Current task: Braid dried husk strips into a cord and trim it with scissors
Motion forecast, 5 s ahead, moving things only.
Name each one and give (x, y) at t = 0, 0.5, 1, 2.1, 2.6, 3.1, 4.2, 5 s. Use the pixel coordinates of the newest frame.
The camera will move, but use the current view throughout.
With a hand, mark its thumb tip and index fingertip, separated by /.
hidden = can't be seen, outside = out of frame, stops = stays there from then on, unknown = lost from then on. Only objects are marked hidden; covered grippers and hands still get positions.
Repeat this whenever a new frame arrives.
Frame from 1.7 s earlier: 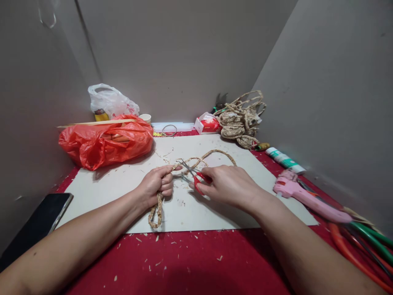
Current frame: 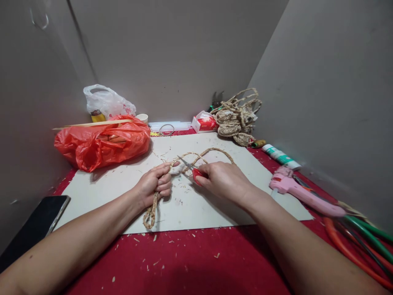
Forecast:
red-handled scissors: (194, 170) (191, 176) (199, 162) (190, 176) (191, 175) (193, 172) (189, 176) (187, 179)
left hand: (170, 168)/(176, 165) (169, 167)/(173, 171) (176, 171)/(179, 175) (174, 173)/(177, 168) (175, 173)/(178, 168) (169, 172)/(172, 164) (171, 172)/(171, 166) (172, 174)/(171, 170)
right hand: (198, 175)/(203, 182) (184, 183)/(202, 194) (190, 163)/(208, 176) (192, 184)/(204, 186) (196, 182)/(204, 188) (196, 179)/(205, 184) (196, 184)/(205, 186) (193, 184)/(201, 189)

